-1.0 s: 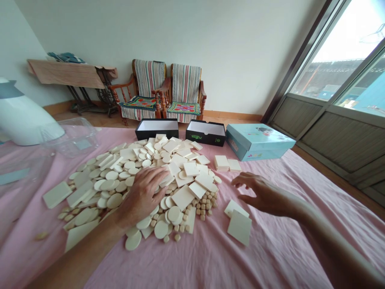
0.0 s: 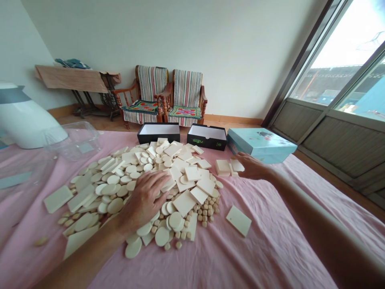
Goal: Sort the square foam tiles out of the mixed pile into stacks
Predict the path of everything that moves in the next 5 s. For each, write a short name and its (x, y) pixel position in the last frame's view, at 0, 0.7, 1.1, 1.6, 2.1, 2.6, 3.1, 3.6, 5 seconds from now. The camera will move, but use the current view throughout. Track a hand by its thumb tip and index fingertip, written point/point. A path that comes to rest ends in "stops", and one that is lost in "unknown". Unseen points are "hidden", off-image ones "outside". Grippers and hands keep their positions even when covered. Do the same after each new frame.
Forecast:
cream square foam tile: (239, 221) (239, 221) (239, 221) (241, 217) (235, 167) (233, 167) (233, 167) hidden hidden
cream square foam tile: (206, 185) (206, 185) (206, 185) (206, 185) (206, 185) (206, 186) (216, 177) (234, 165) (233, 165)
left hand: (167, 190)/(173, 178) (168, 190)/(173, 179) (168, 190)/(173, 178) (161, 183)/(165, 176) (161, 184)/(166, 180) (162, 185)/(167, 181) (163, 185)/(167, 182) stops
right hand: (239, 172)/(230, 162) (232, 178)/(226, 164) (244, 189)/(235, 182) (254, 224)/(228, 210) (238, 172)/(229, 163) (213, 191)/(207, 181) (218, 183)/(215, 173) (234, 164)/(238, 162) (235, 172)/(226, 156)

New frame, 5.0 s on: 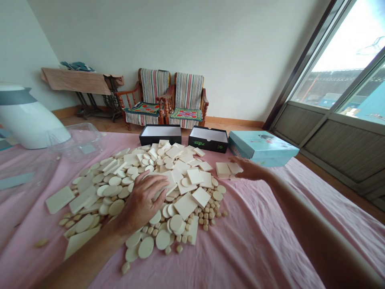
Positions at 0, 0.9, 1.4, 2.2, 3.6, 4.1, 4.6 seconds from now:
left hand: (165, 189)/(170, 186) (165, 189)/(171, 187) (164, 188)/(170, 185) (170, 181)/(176, 176) (189, 206)/(195, 201) (209, 245)/(215, 226) (200, 233)/(209, 225)
right hand: (237, 175)/(228, 159) (218, 178)/(212, 160) (223, 180)/(219, 177) (226, 187)/(225, 187) (215, 196)/(214, 192) (214, 194)/(215, 191) (214, 193)/(213, 187)

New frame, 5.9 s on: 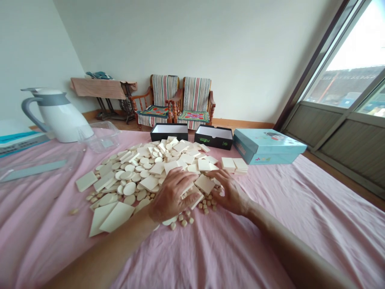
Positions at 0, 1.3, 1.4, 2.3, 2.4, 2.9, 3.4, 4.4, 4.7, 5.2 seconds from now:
cream square foam tile: (205, 185) (228, 162) (228, 161) hidden hidden hidden hidden hidden hidden hidden
cream square foam tile: (204, 165) (204, 165) (204, 165) (210, 167) (210, 167) (244, 156) (243, 156) (243, 177) (232, 182) (232, 182)
left hand: (199, 193)/(201, 178) (179, 175)/(183, 173) (179, 175)/(183, 173) (179, 175)/(183, 174) (179, 175)/(183, 173) (180, 175)/(183, 175) (180, 175)/(183, 175) (179, 177)/(183, 176) (177, 175)/(181, 174) (177, 175)/(181, 174)
right hand: (217, 192)/(205, 176) (228, 169)/(224, 156) (223, 167)/(219, 153) (208, 175)/(213, 167) (208, 173)/(212, 165) (242, 162)/(243, 152) (241, 165)/(241, 153) (241, 185)/(240, 170) (231, 188)/(230, 175) (234, 187)/(230, 176)

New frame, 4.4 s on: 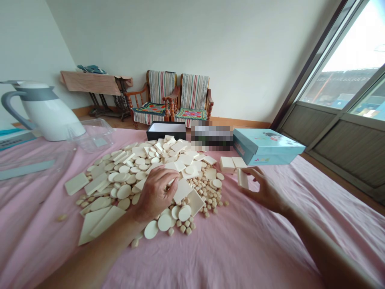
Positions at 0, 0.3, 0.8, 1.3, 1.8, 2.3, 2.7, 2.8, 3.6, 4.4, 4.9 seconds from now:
cream square foam tile: (242, 179) (231, 184) (231, 184) (234, 189) (228, 191) (230, 183) (232, 184) (232, 184) (233, 185) hidden hidden
cream square foam tile: (209, 160) (209, 160) (209, 160) (209, 160) (209, 160) (209, 160) (209, 160) (209, 160) (206, 161) (233, 181) (231, 183)
left hand: (177, 180)/(181, 179) (175, 178)/(179, 177) (174, 178)/(179, 177) (175, 178)/(179, 178) (174, 182)/(178, 181) (171, 181)/(176, 179) stops
right hand: (240, 187)/(240, 172) (230, 190)/(229, 177) (233, 188)/(228, 177) (235, 194)/(234, 186) (226, 198)/(227, 188) (232, 189)/(228, 178) (238, 193)/(231, 181) (238, 193)/(231, 181) (206, 166)/(209, 163) (228, 179)/(235, 180) (232, 190)/(233, 175)

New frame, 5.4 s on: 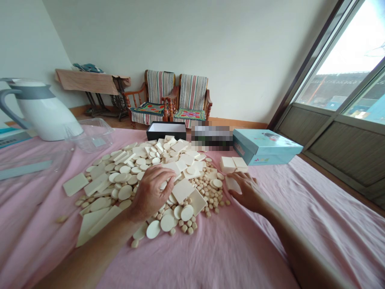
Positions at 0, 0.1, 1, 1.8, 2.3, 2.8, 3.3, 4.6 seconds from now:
cream square foam tile: (182, 190) (182, 190) (182, 190) (180, 192) (217, 178) (235, 180) (234, 184) (232, 182)
right hand: (231, 189)/(226, 177) (232, 189)/(227, 176) (223, 178)/(219, 178) (193, 197)/(175, 185) (229, 181)/(221, 178) (246, 189)/(241, 185) (237, 191)/(225, 175) (223, 187)/(214, 178)

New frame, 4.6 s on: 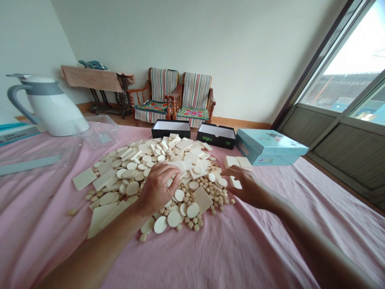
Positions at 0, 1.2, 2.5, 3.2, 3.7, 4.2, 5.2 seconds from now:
cream square foam tile: (202, 200) (250, 184) stops
stacked cream square foam tiles: (238, 163) (238, 163) (238, 163) (234, 164) (232, 153) (227, 152) (231, 149)
left hand: (178, 175)/(183, 174) (180, 176)/(183, 175) (214, 178)/(225, 166) (233, 174)/(231, 159) (226, 163)/(226, 152) (222, 161)/(223, 150) (242, 192)/(240, 178)
right hand: (228, 186)/(220, 177) (250, 190)/(245, 176) (251, 173)/(247, 156) (241, 175)/(234, 162) (240, 165)/(233, 154) (233, 163)/(225, 149) (254, 188)/(247, 179)

